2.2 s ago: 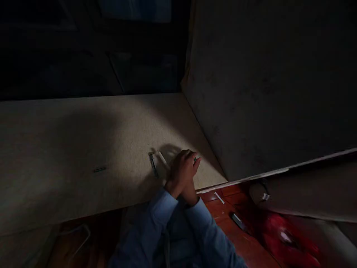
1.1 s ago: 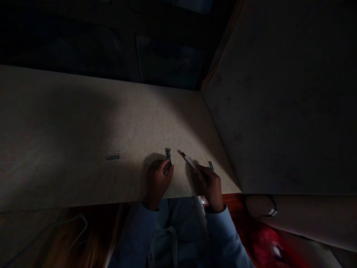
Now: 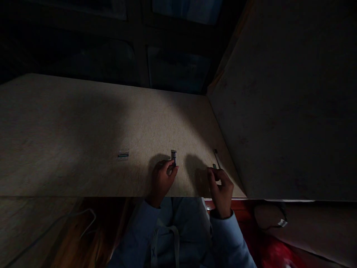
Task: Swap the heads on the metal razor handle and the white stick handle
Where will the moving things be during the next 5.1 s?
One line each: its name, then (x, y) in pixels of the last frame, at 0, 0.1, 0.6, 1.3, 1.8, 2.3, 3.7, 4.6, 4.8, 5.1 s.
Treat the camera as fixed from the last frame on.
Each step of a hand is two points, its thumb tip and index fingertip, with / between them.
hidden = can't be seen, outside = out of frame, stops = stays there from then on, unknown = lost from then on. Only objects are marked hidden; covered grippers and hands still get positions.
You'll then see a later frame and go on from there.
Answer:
metal razor handle: (174, 159) (174, 161) (165, 162) (165, 162) (165, 162) hidden (175, 157) (171, 166) stops
clear plastic cartridge case: (123, 153) (123, 153) (121, 155) (131, 158) (142, 165) (143, 160) (145, 156) stops
dark razor cartridge with silver blades: (123, 155) (123, 155) (122, 157) (132, 160) (145, 164) (152, 157) (186, 153) (189, 152) (192, 154) (190, 156)
left hand: (176, 166)/(176, 162) (176, 166)/(175, 163) (130, 162)/(122, 148) (136, 164)/(130, 151) (150, 167)/(148, 155) (151, 166)/(146, 153) (175, 158)/(175, 153) (167, 152)/(177, 156) (170, 153)/(178, 160) (173, 155)/(179, 162)
right hand: (210, 171)/(206, 171) (193, 171)/(189, 172) (183, 174)/(180, 174) (180, 170)/(178, 172) (150, 164)/(145, 162) (154, 159)/(154, 158) (184, 158)/(185, 149) (188, 157)/(190, 148) (194, 154)/(192, 149) (191, 155)/(189, 151)

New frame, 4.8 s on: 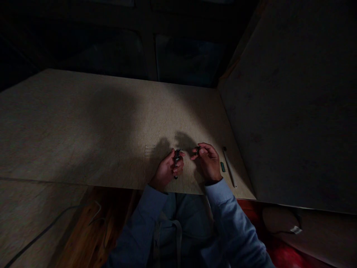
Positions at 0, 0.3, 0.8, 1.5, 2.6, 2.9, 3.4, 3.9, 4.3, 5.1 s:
metal razor handle: (176, 163) (178, 163) (180, 163) (174, 163) (181, 165) (183, 165) stops
dark razor cartridge with silver blades: (198, 150) (196, 153) (190, 153) (189, 157) (190, 156) (192, 155) (193, 156) (193, 156) (193, 156) (192, 158)
left hand: (176, 149)/(184, 156) (178, 150)/(185, 158) (188, 156)/(191, 159) (187, 156)/(183, 159) (184, 154)/(188, 165) (186, 157)/(190, 165) (188, 160)/(190, 168) (188, 161)/(191, 168) (189, 161)/(188, 171) (190, 164)/(187, 173)
right hand: (200, 150)/(199, 146) (197, 152)/(195, 147) (195, 155)/(193, 152) (191, 160)/(184, 151) (192, 161)/(189, 150) (194, 160)/(191, 150) (196, 162)/(192, 150) (197, 161)/(192, 150) (197, 161)/(191, 151) (194, 165)/(190, 153)

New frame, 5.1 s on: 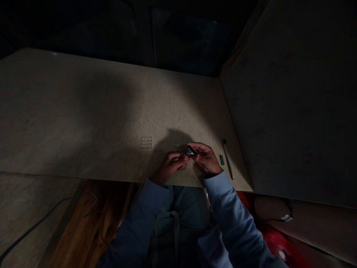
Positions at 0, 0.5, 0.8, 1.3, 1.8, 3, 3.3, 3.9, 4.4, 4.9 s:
metal razor handle: (186, 157) (187, 155) (187, 154) (187, 152) (186, 155) (212, 156) (216, 158) stops
clear plastic cartridge case: (146, 142) (146, 142) (146, 142) (146, 142) (146, 142) (146, 142) (146, 142) (146, 142) (150, 144) (162, 142)
dark razor cartridge with silver blades: (191, 151) (193, 147) (192, 146) (192, 146) (192, 142) (212, 142) (214, 144) stops
left hand: (189, 157)/(185, 166) (190, 154)/(187, 163) (189, 153)/(186, 162) (189, 150)/(187, 159) (191, 152)/(194, 150) (218, 149)/(215, 151) (221, 150)/(218, 155) (218, 150)/(215, 149) (159, 149)/(154, 136) (167, 149)/(164, 132)
right hand: (194, 158)/(189, 145) (196, 154)/(192, 142) (196, 153)/(192, 142) (197, 151)/(193, 140) (201, 146)/(193, 138) (217, 171)/(211, 179) (219, 175)/(216, 183) stops

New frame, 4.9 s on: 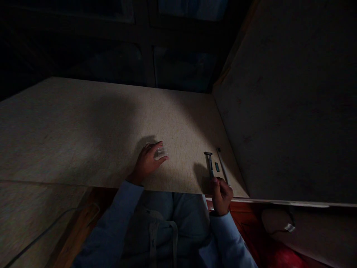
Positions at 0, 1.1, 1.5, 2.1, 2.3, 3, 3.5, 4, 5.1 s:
metal razor handle: (210, 166) (211, 156) (211, 166) stops
clear plastic cartridge case: (161, 151) (209, 164) (227, 169) stops
left hand: (166, 157)/(163, 143) (246, 174)/(234, 162) (185, 153)/(186, 152) (159, 158)/(162, 156) stops
right hand: (213, 180)/(210, 188) (207, 183)/(206, 191) (207, 182)/(206, 192) (181, 160)/(179, 168) (180, 164)/(179, 172) (179, 165)/(178, 174) (179, 166)/(178, 174) (179, 165)/(178, 174) (191, 178)/(189, 187)

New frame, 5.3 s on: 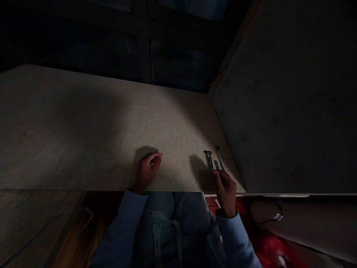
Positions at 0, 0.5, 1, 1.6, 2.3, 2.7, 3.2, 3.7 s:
metal razor handle: (210, 162) (210, 162) (210, 161) (186, 160) (158, 156) (158, 156) (142, 154) (130, 152)
dark razor cartridge with silver blades: (208, 152) (208, 152) (207, 152) (187, 143) (162, 138) (163, 141) (142, 140) (133, 143)
left hand: (161, 157)/(162, 156) (161, 157)/(162, 156) (160, 157)/(162, 156) (162, 157)/(163, 156) (157, 154)/(161, 154) (159, 157)/(160, 155) (143, 156)/(142, 156) (131, 154)/(129, 157)
right hand: (214, 172)/(210, 175) (212, 168)/(212, 170) (210, 168)/(210, 171) (186, 165)/(185, 172) (158, 162)/(158, 169) (160, 166)/(156, 167) (158, 169)/(152, 170) (158, 170)/(152, 170)

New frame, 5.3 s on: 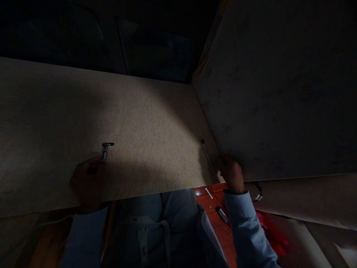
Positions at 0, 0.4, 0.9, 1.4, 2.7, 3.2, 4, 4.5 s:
clear plastic cartridge case: hidden hidden hidden hidden hidden hidden (183, 158) (127, 168)
green-striped razor cartridge: hidden hidden hidden hidden hidden hidden (188, 159) (138, 169)
left hand: (102, 163)/(100, 159) (102, 163)/(101, 159) (102, 163)/(101, 159) (102, 163)/(101, 159) (102, 163)/(102, 159) (103, 164)/(103, 160) (96, 166)/(96, 161) (124, 177)/(131, 158)
right hand: (217, 158)/(217, 158) (215, 160)/(215, 160) (215, 161)/(216, 163) (215, 161)/(215, 165) (215, 162)/(214, 168) (215, 162)/(214, 167) (186, 165)/(188, 157) (132, 180)/(136, 165)

